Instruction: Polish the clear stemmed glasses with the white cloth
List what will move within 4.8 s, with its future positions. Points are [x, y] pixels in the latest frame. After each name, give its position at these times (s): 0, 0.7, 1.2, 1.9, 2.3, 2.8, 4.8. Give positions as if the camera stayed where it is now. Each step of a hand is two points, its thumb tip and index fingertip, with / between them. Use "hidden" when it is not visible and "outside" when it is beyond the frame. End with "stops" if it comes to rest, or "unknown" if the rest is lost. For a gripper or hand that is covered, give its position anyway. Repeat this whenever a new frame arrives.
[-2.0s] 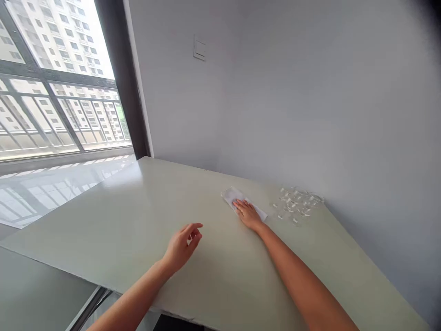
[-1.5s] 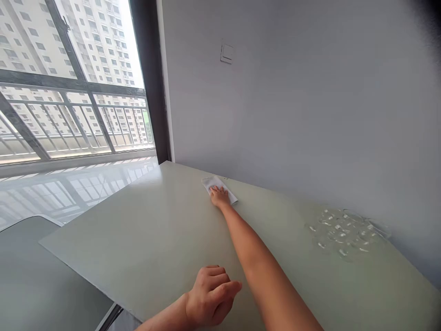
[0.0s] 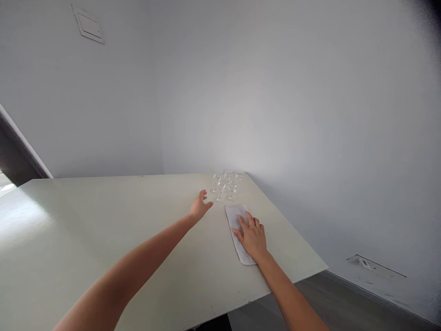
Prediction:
white cloth: [240, 233] [240, 238] [183, 241] [183, 250] [174, 254] [167, 268] [196, 250]
clear stemmed glass: [215, 191] [211, 192] [166, 216] [169, 217] [165, 226] [160, 241] [174, 230]
left hand: [213, 202]/[206, 191] [217, 200]/[212, 196] [174, 219]/[172, 206] [172, 223]/[179, 213] [168, 239]/[169, 223] [158, 248]/[161, 236] [178, 229]/[184, 226]
right hand: [235, 229]/[239, 217] [241, 228]/[236, 226] [185, 228]/[183, 217] [182, 228]/[179, 231] [175, 237]/[172, 237] [168, 249]/[164, 249] [183, 229]/[173, 246]

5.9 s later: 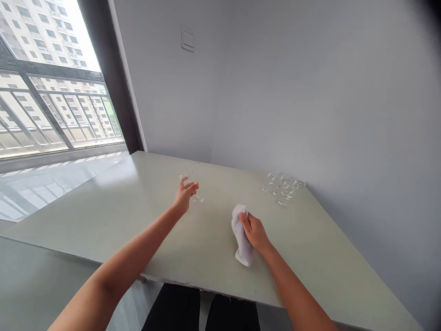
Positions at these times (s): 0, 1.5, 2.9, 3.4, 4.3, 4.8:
white cloth: [242, 235] [240, 243] [229, 207] [224, 216] [226, 221] [236, 200]
clear stemmed glass: [189, 186] [157, 170] [158, 166] stops
clear stemmed glass: [269, 181] [256, 182] [218, 199] [219, 205] [227, 208] [217, 203]
left hand: [197, 183]/[189, 178] [164, 178]/[158, 172] [220, 207]/[216, 191] [217, 209]/[224, 200] [222, 215]/[218, 208] [214, 208]/[209, 213]
right hand: [240, 214]/[239, 224] [250, 187]/[250, 184] [240, 203]/[235, 211] [224, 218]/[218, 216] [236, 218]/[227, 216] [244, 212]/[234, 201]

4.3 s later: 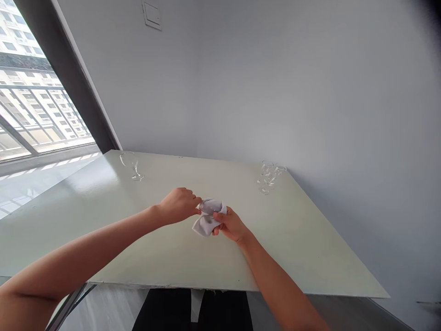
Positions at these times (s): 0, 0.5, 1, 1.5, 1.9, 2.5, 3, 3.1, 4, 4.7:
white cloth: [209, 217] [219, 193] [219, 213] [219, 209] [212, 222] [209, 218] [213, 218] [212, 218] [214, 229] [214, 229]
clear stemmed glass: [203, 205] [193, 201] [207, 211] [221, 194] [210, 199] [192, 193] [121, 174] stops
clear stemmed glass: hidden hidden hidden hidden hidden hidden hidden hidden [264, 179] [231, 180]
left hand: [201, 212]/[198, 206] [192, 206]/[189, 211] [203, 220]/[206, 216] [217, 204]/[218, 195] [215, 199]/[213, 192] [195, 187]/[194, 188] [134, 171]/[114, 164] [131, 172]/[112, 165] [142, 186]/[127, 179] [209, 197]/[210, 184]
right hand: [214, 215]/[206, 213] [226, 206]/[215, 196] [220, 200]/[213, 206] [221, 202]/[214, 202] [213, 206]/[210, 213] [209, 211]/[209, 211] [211, 209]/[213, 212] [211, 209]/[212, 211] [243, 192]/[245, 186] [225, 190]/[227, 181]

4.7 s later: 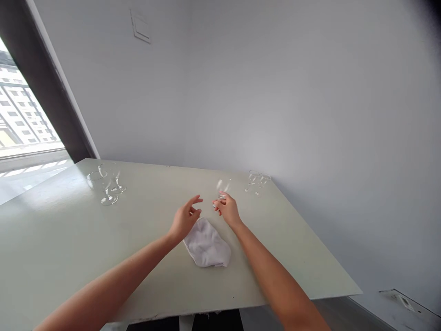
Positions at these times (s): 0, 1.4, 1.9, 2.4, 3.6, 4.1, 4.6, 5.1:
white cloth: [206, 245] [212, 221] [211, 206] [228, 208] [204, 234] [206, 243] [206, 246] [210, 267]
clear stemmed glass: [222, 191] [170, 200] [187, 219] [192, 208] [195, 225] [199, 230] [199, 234] [204, 249]
left hand: [201, 209]/[202, 196] [180, 206]/[176, 199] [197, 222]/[199, 216] [194, 219]/[191, 210] [200, 230]/[197, 216] [198, 235]/[198, 224] [195, 237]/[201, 223] [200, 256]/[203, 237]
right hand: [217, 201]/[218, 192] [227, 208]/[224, 205] [224, 203]/[219, 200] [237, 205]/[235, 197] [202, 234]/[199, 230] [206, 239]/[202, 239] [207, 240]/[202, 250] [211, 260]/[204, 273]

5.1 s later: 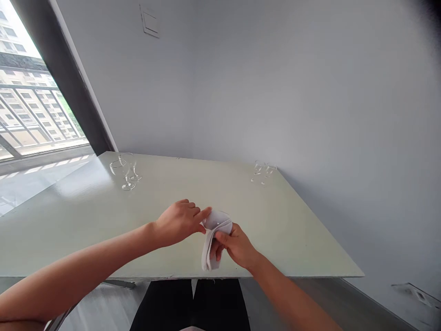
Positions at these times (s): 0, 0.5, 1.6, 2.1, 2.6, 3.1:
white cloth: [215, 237] [213, 246] [207, 222] [211, 210] [202, 238] [209, 226]
clear stemmed glass: [209, 220] [206, 226] [199, 232] [206, 215] [203, 214] [192, 218]
left hand: [206, 228]/[209, 214] [201, 231]/[204, 218] [194, 236]/[192, 243] [201, 220]/[201, 208] [203, 219]/[205, 207] [201, 220]/[196, 208]
right hand: [215, 230]/[209, 241] [218, 224]/[213, 228] [206, 245]/[197, 230] [217, 216]/[216, 221] [206, 221]/[204, 226] [205, 230]/[202, 230]

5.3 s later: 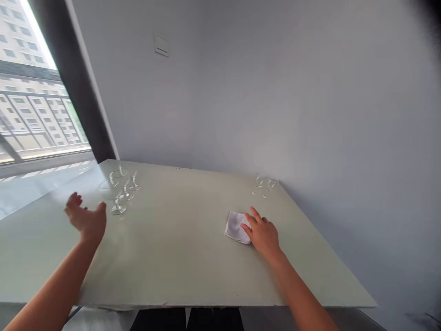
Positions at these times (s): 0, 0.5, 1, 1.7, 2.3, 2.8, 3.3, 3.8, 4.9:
white cloth: [238, 227] [241, 228] [241, 228] [248, 225] [243, 234] [217, 243] [222, 246] [221, 261] [226, 272]
clear stemmed glass: [258, 185] [260, 184] [213, 192] [184, 213] [216, 217] [213, 234] [219, 242] [220, 247] [212, 284]
left hand: [108, 199]/[77, 190] [184, 217]/[188, 207] [187, 218]/[186, 203] [189, 223]/[184, 212] [215, 226]/[211, 209] [210, 234]/[216, 219] [216, 249]/[217, 228] [214, 254]/[216, 239] [203, 287]/[206, 301]
right hand: [246, 224]/[245, 217] [261, 182]/[262, 178] [220, 194]/[218, 197] [248, 229]/[248, 233] [251, 222]/[243, 216] [215, 251]/[206, 245] [221, 253]/[217, 262] [232, 243]/[224, 256] [234, 295]/[227, 294]

